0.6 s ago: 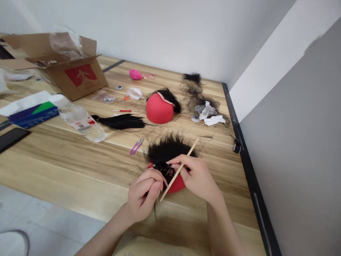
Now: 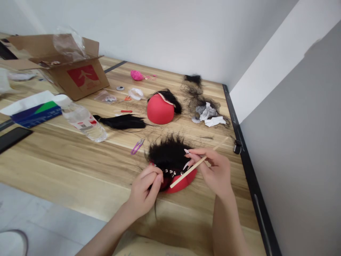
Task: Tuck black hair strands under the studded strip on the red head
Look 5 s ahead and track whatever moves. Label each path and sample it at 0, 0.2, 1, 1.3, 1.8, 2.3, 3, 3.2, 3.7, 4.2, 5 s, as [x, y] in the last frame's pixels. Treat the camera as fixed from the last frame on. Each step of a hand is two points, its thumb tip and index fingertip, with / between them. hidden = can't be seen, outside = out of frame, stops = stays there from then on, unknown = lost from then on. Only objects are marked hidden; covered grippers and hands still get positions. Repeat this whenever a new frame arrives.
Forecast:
thin wooden stick: [200, 162] [201, 162] [188, 162] [214, 165] [219, 170] [212, 162] [213, 161] [215, 165] [215, 167] [221, 165] [214, 164]
left hand: [158, 175]/[162, 187] [141, 162]/[145, 174] [171, 187]/[172, 197] [175, 189]/[173, 201] [179, 191]/[175, 202] [178, 191]/[174, 202] [177, 190]/[174, 201] [174, 186]/[171, 197] [163, 172]/[161, 187] [153, 167]/[153, 183] [165, 175]/[166, 188]
right hand: [192, 155]/[188, 154] [195, 155]/[190, 153] [181, 162]/[176, 158] [212, 142]/[204, 143] [184, 153]/[181, 161] [173, 157]/[179, 170] [176, 155]/[178, 169] [178, 155]/[178, 168] [179, 152]/[178, 164] [185, 149]/[183, 158] [179, 153]/[179, 164]

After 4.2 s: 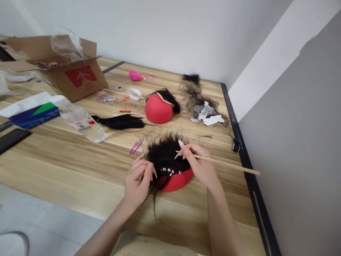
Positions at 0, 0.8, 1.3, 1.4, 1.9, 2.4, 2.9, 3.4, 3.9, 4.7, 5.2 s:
thin wooden stick: [218, 162] [211, 161] [211, 161] [210, 161] [211, 161] [209, 161] [210, 161] [210, 161] [210, 160] [217, 160] [208, 153]
left hand: [151, 166]/[151, 182] [163, 173]/[164, 187] [160, 171]/[160, 186] [160, 171]/[160, 186] [160, 171]/[160, 186] [160, 171]/[160, 186] [162, 171]/[162, 185] [162, 171]/[161, 185] [162, 171]/[161, 186] [166, 186]/[167, 199] [169, 186]/[169, 198]
right hand: [183, 147]/[181, 157] [176, 151]/[176, 162] [175, 153]/[175, 164] [175, 153]/[176, 164] [176, 152]/[176, 164] [175, 153]/[175, 164] [176, 153]/[176, 165] [176, 152]/[176, 164] [175, 152]/[175, 163] [181, 149]/[180, 159] [176, 153]/[182, 167]

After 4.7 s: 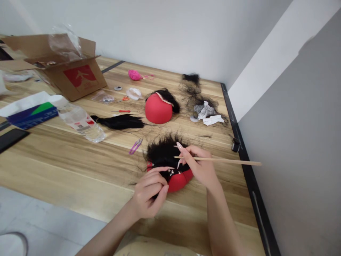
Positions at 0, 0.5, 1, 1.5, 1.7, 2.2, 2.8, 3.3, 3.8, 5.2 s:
thin wooden stick: [217, 160] [208, 153] [205, 157] [205, 154] [205, 155] [204, 157] [205, 159] [206, 163] stops
left hand: [165, 187]/[166, 200] [169, 186]/[168, 198] [170, 186]/[169, 198] [170, 187]/[169, 198] [171, 187]/[169, 199] stops
right hand: [181, 149]/[180, 160] [176, 153]/[182, 168] [172, 155]/[177, 168] [171, 156]/[179, 168] [171, 156]/[178, 168] [170, 157]/[177, 168] [172, 156]/[177, 168] [172, 161]/[178, 170] stops

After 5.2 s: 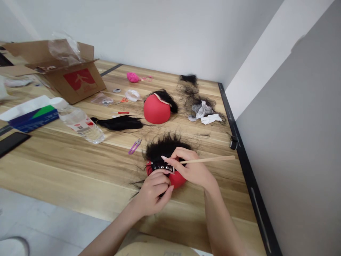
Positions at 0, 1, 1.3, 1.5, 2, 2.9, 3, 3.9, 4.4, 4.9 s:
thin wooden stick: [201, 160] [201, 159] [201, 158] [201, 159] [201, 158] [196, 147] [196, 148] [195, 148] [192, 145] [192, 145]
left hand: [170, 186]/[169, 197] [171, 186]/[169, 197] [170, 186]/[169, 196] [170, 186]/[169, 197] [171, 186]/[169, 197] [166, 176]/[161, 180] [168, 174]/[162, 178] [169, 169]/[164, 175] [172, 184]/[165, 192] [171, 182]/[165, 194]
right hand: [168, 159]/[175, 167] [168, 159]/[175, 167] [168, 158]/[175, 167] [168, 158]/[175, 166] [168, 157]/[174, 166] [177, 144]/[174, 160] [179, 144]/[175, 159] [184, 140]/[178, 157] [176, 143]/[178, 156] [177, 143]/[179, 155]

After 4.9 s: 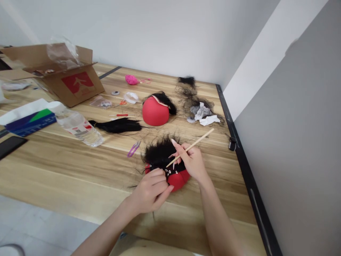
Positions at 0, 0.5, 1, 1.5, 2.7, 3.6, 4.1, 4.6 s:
right hand: [175, 145]/[178, 158] [174, 155]/[175, 158] [178, 156]/[176, 163] [180, 149]/[179, 155] [174, 154]/[174, 160] [172, 155]/[177, 162] [171, 154]/[178, 161] [174, 152]/[181, 161]

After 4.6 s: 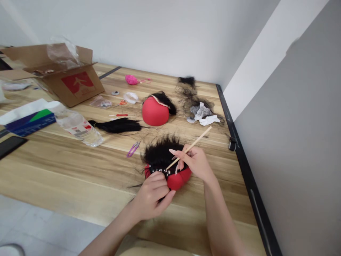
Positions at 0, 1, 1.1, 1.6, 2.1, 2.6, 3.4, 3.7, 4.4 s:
thin wooden stick: [189, 148] [191, 146] [191, 145] [192, 145] [202, 141] [192, 153] [190, 155] [202, 151] [197, 151]
left hand: [172, 190]/[165, 203] [171, 186]/[164, 199] [170, 184]/[164, 197] [170, 182]/[166, 195] [170, 183]/[165, 196] [172, 190]/[166, 201] [167, 188]/[164, 200] [169, 189]/[165, 200] [170, 185]/[165, 197]
right hand: [174, 152]/[180, 161] [181, 143]/[177, 156] [181, 143]/[177, 155] [184, 141]/[178, 154] [195, 136]/[188, 142] [175, 149]/[173, 147] [176, 145]/[174, 146] [201, 137]/[182, 134] [169, 153]/[176, 165]

